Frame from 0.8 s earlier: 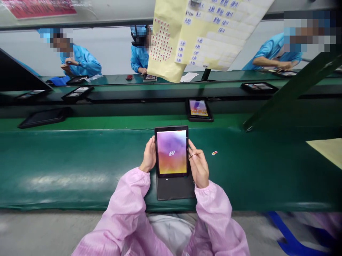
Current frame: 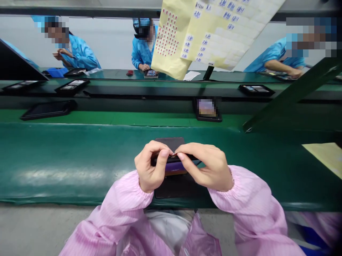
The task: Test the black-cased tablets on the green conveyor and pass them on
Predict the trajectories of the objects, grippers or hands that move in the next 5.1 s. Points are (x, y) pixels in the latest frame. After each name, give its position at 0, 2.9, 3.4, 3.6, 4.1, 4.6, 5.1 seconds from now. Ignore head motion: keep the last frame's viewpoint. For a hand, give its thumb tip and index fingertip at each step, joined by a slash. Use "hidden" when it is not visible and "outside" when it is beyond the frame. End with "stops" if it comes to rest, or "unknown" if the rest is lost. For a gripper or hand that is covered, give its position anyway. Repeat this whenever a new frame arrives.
black tablet with colourful screen: (174, 164) (176, 161) (176, 161) (176, 161) (176, 161) (175, 161) (168, 154)
black tablet tray: (174, 174) (174, 174) (174, 174) (174, 174) (174, 174) (176, 172) (173, 158)
black tablet with colourful screen: (49, 108) (100, 162) (98, 168) (97, 166) (99, 151) stops
black tablet tray: (48, 110) (100, 164) (97, 170) (97, 169) (99, 153) stops
small orange test card: (174, 154) (167, 135) (167, 135) (167, 135) (167, 135) (161, 137) (143, 158)
left hand: (165, 151)/(167, 152) (79, 192)/(78, 185) (76, 197)/(69, 199) (88, 199)/(73, 197) (100, 169)/(81, 165) (153, 139)/(149, 135) (151, 177)/(135, 164)
right hand: (180, 155)/(175, 156) (202, 158)/(198, 152) (184, 161)/(178, 159) (195, 147)/(190, 137) (181, 182)/(198, 162) (178, 196)/(203, 169) (195, 166)/(205, 154)

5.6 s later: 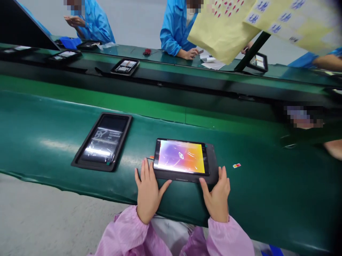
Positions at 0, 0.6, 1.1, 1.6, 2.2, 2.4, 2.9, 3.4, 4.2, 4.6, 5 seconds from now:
left hand: (170, 180)/(153, 160) (169, 179)/(153, 160) (168, 179)/(156, 159) (167, 180)/(158, 162) (167, 180)/(158, 162) (166, 179)/(158, 162) (160, 175)/(146, 159) stops
right hand: (199, 178)/(223, 166) (192, 181)/(211, 164) (195, 182)/(213, 168) stops

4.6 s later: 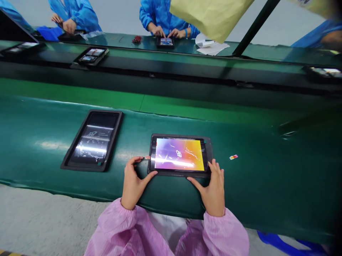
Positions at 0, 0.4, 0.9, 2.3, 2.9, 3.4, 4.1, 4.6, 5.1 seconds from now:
black tablet with colourful screen: (178, 154) (178, 154) (178, 154) (178, 155) (179, 159) (177, 172) stops
black tablet tray: (181, 156) (181, 156) (181, 156) (180, 157) (181, 166) (176, 181) stops
small orange test card: (148, 158) (148, 158) (148, 158) (147, 158) (161, 131) (185, 137) stops
left hand: (154, 171)/(140, 158) (153, 171)/(140, 158) (154, 171)/(140, 157) (157, 176)/(142, 158) (161, 166)/(148, 146) (167, 201)/(157, 165) (168, 198)/(155, 168) stops
right hand: (189, 178)/(209, 162) (153, 165)/(166, 144) (150, 181)/(163, 158) (194, 157)/(198, 143) (204, 161)/(205, 150) (188, 135)/(188, 138) (184, 136)/(185, 139) stops

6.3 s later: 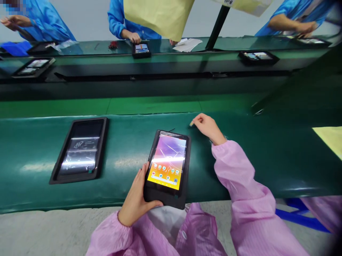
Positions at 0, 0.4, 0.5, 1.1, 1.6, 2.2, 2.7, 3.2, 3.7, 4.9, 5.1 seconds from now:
black tablet with colourful screen: (168, 161) (168, 160) (169, 158) (165, 158) (165, 158) (165, 158) (165, 158) (165, 158) (165, 153) (164, 158) (162, 157)
black tablet tray: (167, 169) (167, 167) (170, 167) (170, 160) (168, 158) (168, 158) (168, 158) (168, 158) (169, 159) (164, 165) (163, 165)
small orange test card: (191, 124) (207, 137) stops
left hand: (161, 201)/(144, 166) (158, 197)/(140, 175) (164, 198)/(145, 178) (196, 220)/(188, 176) (152, 184)/(131, 170) (155, 184)/(133, 168) (155, 184)/(136, 169) (155, 184)/(138, 169) (141, 149)/(134, 129) (144, 132)/(149, 130) (142, 149)/(142, 139)
right hand: (193, 123)/(192, 125) (196, 167)/(199, 156) (189, 177)/(189, 164) (176, 133)/(176, 125) (147, 179)/(152, 158) (152, 192)/(153, 172) (153, 177)/(160, 157) (169, 178)/(171, 161) (188, 181)/(201, 160) (151, 193)/(159, 169) (151, 198)/(158, 173)

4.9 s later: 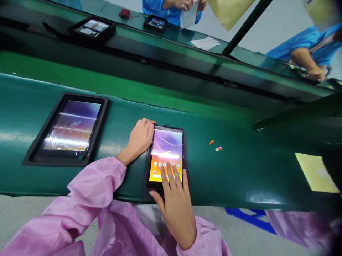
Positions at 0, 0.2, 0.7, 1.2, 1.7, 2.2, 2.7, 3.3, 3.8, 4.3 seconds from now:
black tablet with colourful screen: (167, 156) (167, 156) (170, 143) (185, 81) stops
black tablet tray: (167, 164) (166, 164) (169, 149) (184, 88) stops
black tablet with colourful screen: (72, 128) (72, 128) (72, 128) (81, 129) (144, 138) (174, 163) (171, 163) (184, 164) (202, 166) (207, 178)
black tablet tray: (70, 130) (70, 130) (70, 130) (80, 133) (143, 142) (174, 169) (173, 170) (175, 173) stops
small orange test card: (211, 142) (211, 142) (211, 142) (211, 142) (211, 142) (211, 142) (212, 142) (228, 141) (251, 152) (228, 151)
left hand: (152, 125)/(155, 123) (147, 144)/(148, 132) (160, 172)/(153, 143) (75, 109)/(64, 111) (117, 143)/(124, 131) (158, 165)/(154, 152) (172, 155)/(159, 134) (191, 154)/(186, 126) (226, 160)/(227, 147) (223, 144)/(225, 144)
right hand: (150, 192)/(161, 168) (151, 198)/(160, 172) (173, 177)/(192, 149) (179, 105)/(197, 91) (159, 143)/(165, 131) (193, 163)/(199, 149) (215, 145)/(215, 141) (240, 141)/(235, 142) (286, 158)/(271, 153) (258, 162)/(239, 156)

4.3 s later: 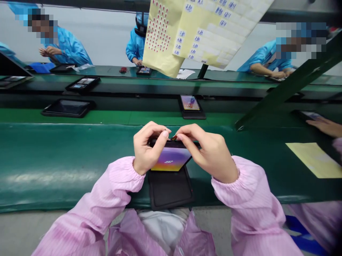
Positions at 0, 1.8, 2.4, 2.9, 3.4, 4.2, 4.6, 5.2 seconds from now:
dark-screened tablet in black tray: (68, 107) (68, 107) (96, 107) (103, 125) (96, 155) (93, 159) stops
small orange test card: (174, 137) (159, 125) (160, 128) stops
left hand: (168, 134)/(170, 134) (150, 133)/(154, 130) (114, 116)/(106, 114) (94, 142)/(91, 140) (107, 181)/(101, 164) (163, 174)/(156, 156) (164, 175)/(155, 156) (161, 174)/(155, 157)
right hand: (181, 137)/(178, 138) (176, 139)/(179, 131) (184, 140)/(183, 135) (184, 142)/(181, 136) (175, 169)/(169, 164) (177, 174)/(170, 169) (177, 157)/(173, 147) (154, 174)/(160, 157)

